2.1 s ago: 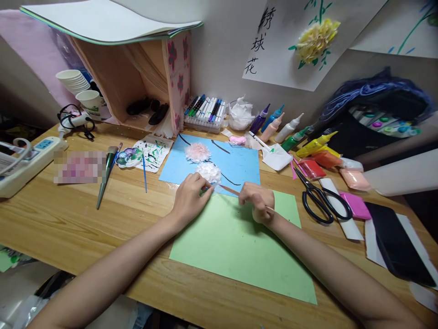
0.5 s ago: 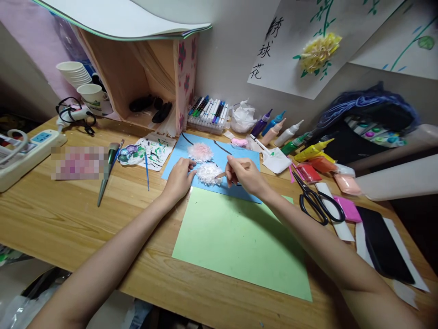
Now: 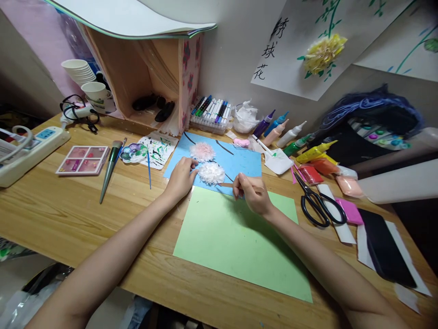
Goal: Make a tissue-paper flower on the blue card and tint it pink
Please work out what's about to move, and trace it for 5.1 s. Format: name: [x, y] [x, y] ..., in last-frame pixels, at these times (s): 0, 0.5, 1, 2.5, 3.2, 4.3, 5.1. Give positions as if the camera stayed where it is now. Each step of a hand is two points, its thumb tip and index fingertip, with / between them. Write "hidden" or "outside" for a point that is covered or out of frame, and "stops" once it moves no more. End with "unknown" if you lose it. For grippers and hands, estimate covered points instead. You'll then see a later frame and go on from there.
blue card with tissue flowers: [216, 165] [216, 165] [216, 165] [215, 166] [194, 147] [222, 159] [221, 168]
flat wooden craft stick: [237, 186] [234, 189] [232, 187] [260, 178] [287, 179] [269, 174] [257, 184]
left hand: [197, 171]/[198, 166] [197, 170]/[199, 167] [197, 171]/[199, 167] [180, 158]/[175, 158] [136, 162]/[135, 160] [189, 166]/[183, 170] [189, 174]/[179, 169]
right hand: [239, 174]/[237, 197] [234, 178]/[235, 201] [232, 180]/[232, 199] [269, 168]/[261, 183] [293, 169]/[283, 175] [279, 166]/[258, 183] [262, 174]/[246, 189]

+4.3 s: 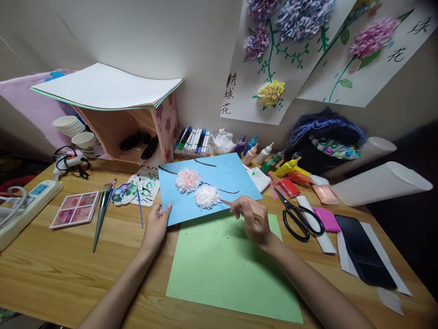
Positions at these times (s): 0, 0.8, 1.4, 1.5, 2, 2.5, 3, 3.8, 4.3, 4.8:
flat wooden craft stick: [240, 208] [236, 210] [235, 210] [234, 210] [246, 210] [239, 201] [245, 204] [236, 197] [232, 191] [222, 179]
right hand: [245, 202]/[233, 216] [239, 203]/[228, 217] [237, 202]/[229, 218] [235, 203]/[228, 218] [253, 205]/[242, 223] [239, 200]/[231, 215] [250, 201]/[239, 218] [240, 195]/[233, 212] [238, 185]/[230, 202] [223, 168]/[226, 188]

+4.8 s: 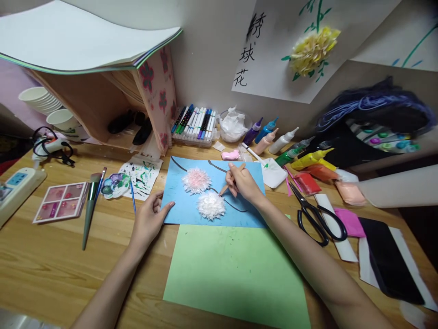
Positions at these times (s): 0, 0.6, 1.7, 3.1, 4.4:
blue card with tissue flowers: [214, 191] [209, 184] [203, 193] stops
flat wooden craft stick: [232, 179] [318, 204] [270, 194] [256, 199] [256, 199]
pink blush palette: [62, 202] [62, 202] [62, 202] [94, 208] [56, 226]
left hand: [174, 203]/[167, 195] [153, 198]/[154, 193] [161, 203]/[161, 205] [40, 260]/[44, 198] outside
right hand: [232, 160]/[234, 185] [326, 195]/[307, 191] [270, 201]/[260, 202] [42, 228]/[49, 215] [84, 228]/[79, 228]

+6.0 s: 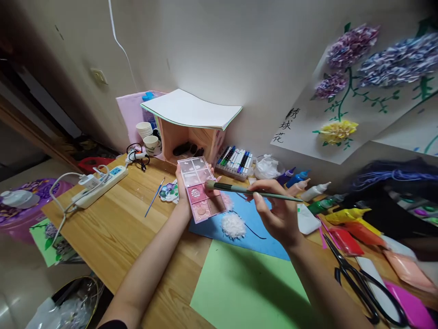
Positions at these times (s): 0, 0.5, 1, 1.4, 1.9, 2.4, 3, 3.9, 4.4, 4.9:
pink blush palette: [205, 200] [197, 193] [194, 192] [196, 193] [196, 193] [195, 193] [195, 192] [208, 201] [220, 213] [218, 211]
green-handled makeup brush: [252, 192] [281, 207] [274, 216] [266, 214] [266, 217] [269, 215] [278, 214] [302, 208] [278, 217] [286, 205]
left hand: [181, 164]/[201, 162] [173, 161]/[192, 160] [169, 159]/[194, 159] [172, 159]/[195, 159] [173, 159]/[194, 161] [172, 160]/[192, 161] [171, 160]/[192, 162] [187, 165]/[207, 167] [205, 171]/[226, 176] [201, 169]/[222, 174]
right hand: [255, 196]/[250, 192] [288, 205]/[281, 207] [275, 215]/[270, 217] [270, 212]/[265, 214] [270, 214]/[267, 217] [272, 210]/[269, 219] [280, 209]/[275, 215] [313, 211]/[301, 207] [281, 217]/[271, 215] [307, 196]/[294, 202]

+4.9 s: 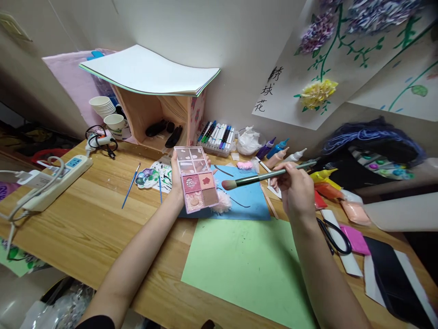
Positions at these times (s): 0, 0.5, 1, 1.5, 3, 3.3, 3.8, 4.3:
pink blush palette: [200, 191] [191, 184] [186, 181] [182, 180] [171, 181] [119, 208] [96, 201] [93, 197]
green-handled makeup brush: [267, 175] [258, 191] [251, 193] [246, 208] [266, 182] [247, 188] [188, 205] [122, 196]
left hand: [177, 149]/[201, 152] [165, 146]/[191, 144] [158, 143]/[181, 142] [152, 144]/[177, 142] [134, 143]/[162, 142] [54, 185]/[97, 171] [27, 186]/[76, 171] [94, 205]/[91, 177]
right hand: [287, 164]/[274, 172] [259, 185]/[254, 194] [250, 194]/[244, 196] [250, 210]/[242, 210] [274, 173]/[263, 177] [258, 180]/[247, 183] [199, 197]/[193, 198] [135, 205]/[122, 201]

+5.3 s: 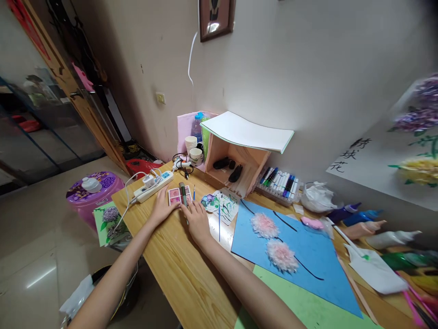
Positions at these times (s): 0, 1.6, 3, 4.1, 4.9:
blue card with tissue flowers: [291, 247] [288, 245] [281, 256] stops
small packet of pink clay: [313, 223] [313, 223] [307, 210] [329, 206] [331, 199]
left hand: [179, 201]/[170, 185] [249, 236]/[237, 228] [306, 206]/[304, 207] [329, 201]/[323, 213] [342, 202]/[327, 200]

